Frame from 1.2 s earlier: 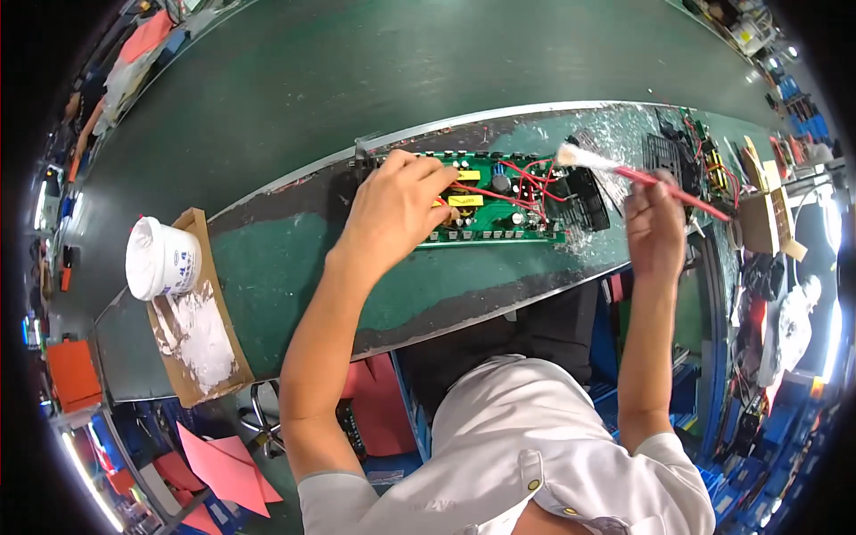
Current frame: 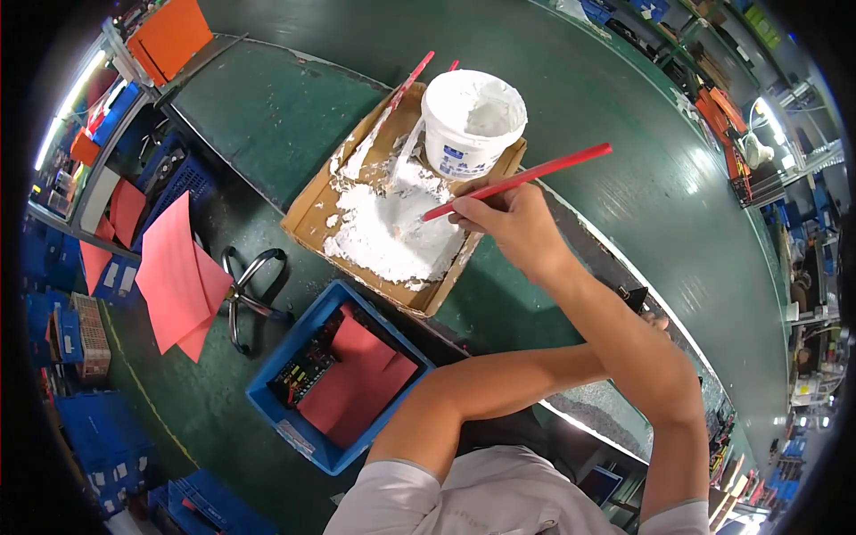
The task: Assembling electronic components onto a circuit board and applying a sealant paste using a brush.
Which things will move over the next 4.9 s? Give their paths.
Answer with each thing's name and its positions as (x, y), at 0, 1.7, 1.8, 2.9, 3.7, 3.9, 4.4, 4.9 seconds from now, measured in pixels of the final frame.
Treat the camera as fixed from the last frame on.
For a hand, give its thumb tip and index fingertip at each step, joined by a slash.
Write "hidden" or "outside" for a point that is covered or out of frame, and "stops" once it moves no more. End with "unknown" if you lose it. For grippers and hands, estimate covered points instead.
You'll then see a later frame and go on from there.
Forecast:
red-handled paste brush: (506, 185) (670, 483) (671, 482) (673, 471) (673, 462) (677, 457) (674, 452) (679, 450)
green circuit board with two black end panels: (634, 300) (639, 369) stops
left hand: (659, 360)/(653, 346) (635, 350)/(651, 337) (635, 350)/(650, 337) (636, 350)/(651, 337) (640, 354)/(653, 338) stops
right hand: (462, 202)/(459, 198) (653, 451)/(665, 449) (653, 450)/(665, 448) (659, 435)/(665, 437) (659, 425)/(662, 426) (661, 421)/(665, 421) (652, 413)/(658, 414) (657, 413)/(662, 417)

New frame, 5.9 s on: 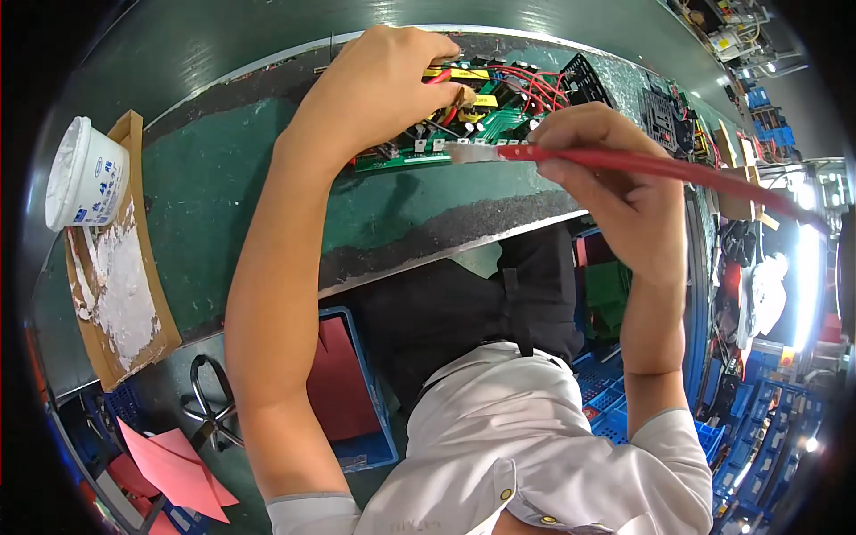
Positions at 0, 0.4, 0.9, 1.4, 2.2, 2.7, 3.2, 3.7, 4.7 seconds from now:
red-handled paste brush: (626, 162) (617, 130) (603, 122) (613, 121) outside (184, 352) (133, 348) stops
green circuit board with two black end panels: (479, 110) (477, 109) (470, 104) (476, 104) (478, 103) (478, 103) (478, 103) (470, 108) (325, 401)
left hand: (456, 90)/(443, 52) (457, 82)/(447, 56) (457, 50)/(444, 54) (452, 49)/(442, 54) (287, 173)/(272, 155) (274, 192)/(260, 183) (258, 186)/(247, 169) (375, 92)/(329, 95) (341, 429)/(341, 430)
right hand: (543, 159)/(548, 145) (524, 150)/(511, 130) (508, 140)/(500, 119) (527, 138)/(513, 122) outside (161, 322)/(141, 308) (583, 208)/(575, 192) (581, 131)/(582, 115) (344, 356)/(335, 347)

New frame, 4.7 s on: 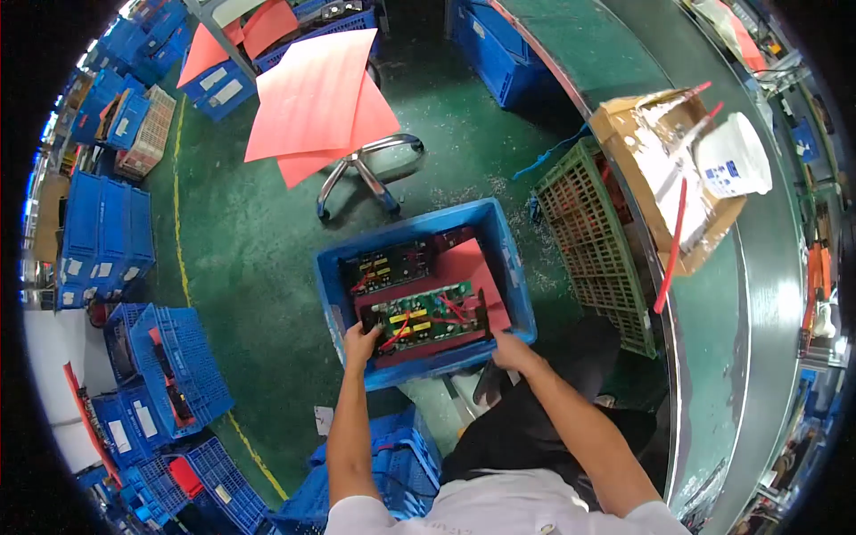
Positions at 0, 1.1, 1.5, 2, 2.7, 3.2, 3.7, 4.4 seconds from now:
green circuit board with two black end panels: (428, 318) (411, 299) stops
green circuit board with loose red wires: outside outside outside outside (679, 533) hidden (772, 422) (722, 392)
left hand: (379, 327)/(374, 324) (462, 327)/(461, 317) (516, 338)/(518, 328) (705, 389)/(703, 385) (704, 382)/(710, 378) (721, 475)/(725, 453) (765, 388)/(760, 398) (758, 310)/(737, 321)
right hand: (492, 343)/(493, 330) (569, 393)/(573, 375) (619, 439)/(624, 421) outside outside outside (732, 480)/(758, 481) (710, 436)/(711, 431)

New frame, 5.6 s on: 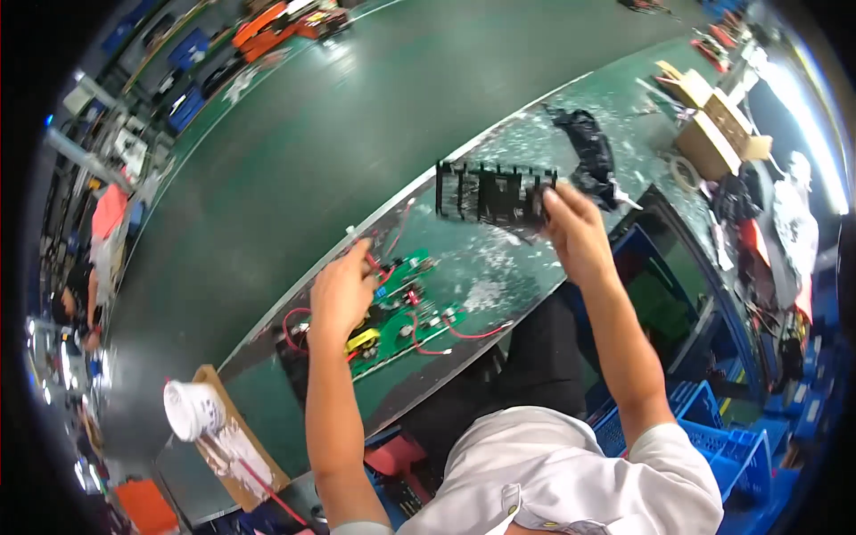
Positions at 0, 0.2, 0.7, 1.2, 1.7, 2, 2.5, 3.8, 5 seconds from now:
black vented plastic panel: (496, 194) (473, 233) (482, 232) (472, 241) (467, 235) (467, 248) (503, 249) (445, 231) (450, 247)
left hand: (369, 277)/(363, 242) (312, 263)/(309, 239) (372, 292)/(369, 286) (339, 273)/(337, 268) (233, 304)/(211, 292) (382, 276)/(364, 227) (491, 311)/(481, 277) (414, 256)/(421, 240) (309, 289)/(311, 277)
right hand: (548, 194)/(533, 190) (519, 228)/(506, 225) (517, 239)/(509, 231) (502, 245)/(495, 245) (508, 237)/(500, 235) (515, 243)/(504, 237) (535, 255)/(497, 228) (446, 246)/(440, 224) (443, 258)/(443, 228)

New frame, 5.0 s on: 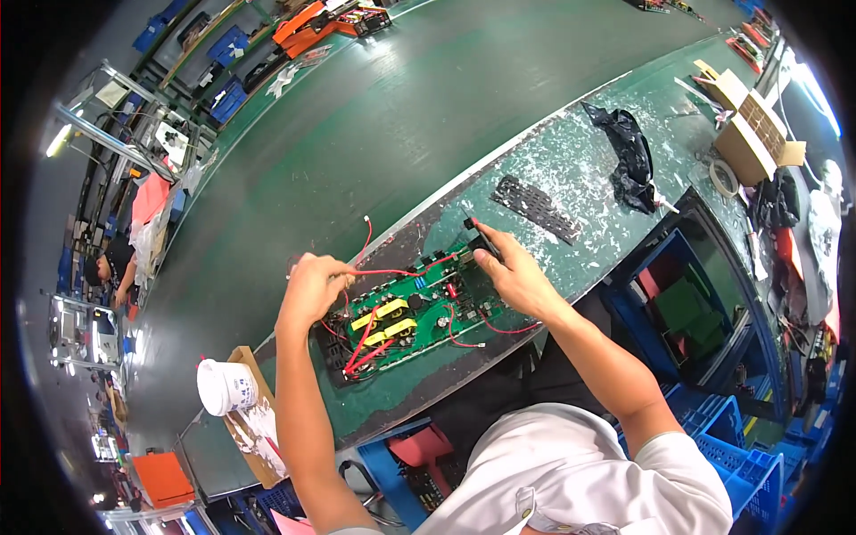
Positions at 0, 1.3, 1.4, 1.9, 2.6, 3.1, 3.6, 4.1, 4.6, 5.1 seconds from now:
left hand: (347, 280)/(348, 269) (462, 279)/(462, 269) (461, 274)/(461, 266) (474, 324)/(475, 313) (467, 359)/(473, 343) (432, 323)/(433, 311) (488, 314)/(493, 303) (456, 285)/(459, 273) (440, 250)/(439, 240) (444, 257)/(449, 245)
right hand: (477, 254)/(478, 225) (473, 259)/(482, 227) (472, 256)/(480, 224) (494, 259)/(508, 213) (543, 302)/(540, 298) (548, 300)/(541, 295) (509, 305)/(505, 301) (471, 280)/(471, 263) (477, 263)/(471, 221) (482, 269)/(472, 236)

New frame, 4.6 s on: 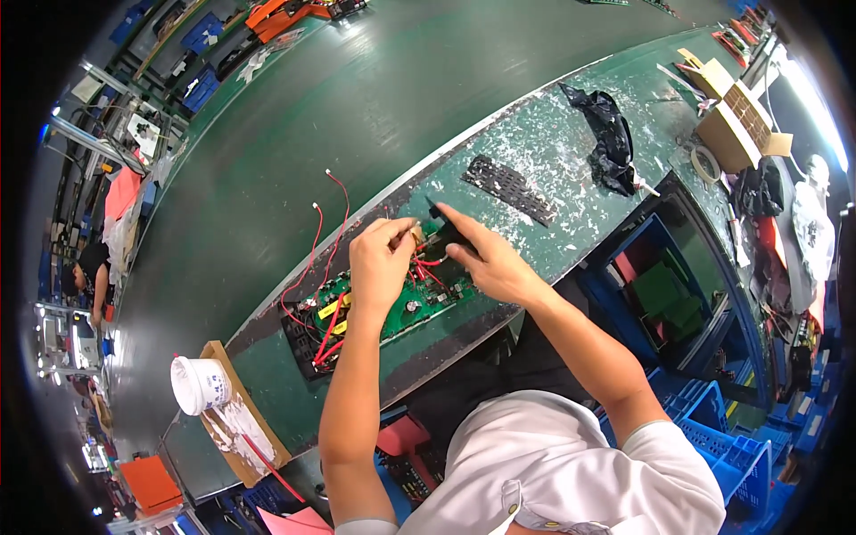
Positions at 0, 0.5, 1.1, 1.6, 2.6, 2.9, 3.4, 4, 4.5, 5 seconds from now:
black vented plastic panel: (452, 233) (449, 239) (447, 246) (449, 232) (454, 239) (455, 240) (453, 241) (445, 243) (438, 252) (451, 241)
left hand: (410, 233)/(409, 223) (415, 241)/(420, 228) (416, 239)/(418, 227) (419, 264)/(421, 229) (424, 272)/(428, 254) (427, 276)/(435, 258) (408, 238)/(409, 228) (415, 240)/(417, 226) (420, 238)/(420, 231) (333, 262)/(316, 233)
right hand: (450, 245)/(443, 202) (455, 252)/(444, 217) (452, 259)/(446, 220) (446, 262)/(456, 251) (443, 261)/(445, 256) (447, 266)/(451, 262) (450, 253)/(449, 213) (449, 253)/(440, 217) (439, 260)/(436, 224) (454, 239)/(458, 205)

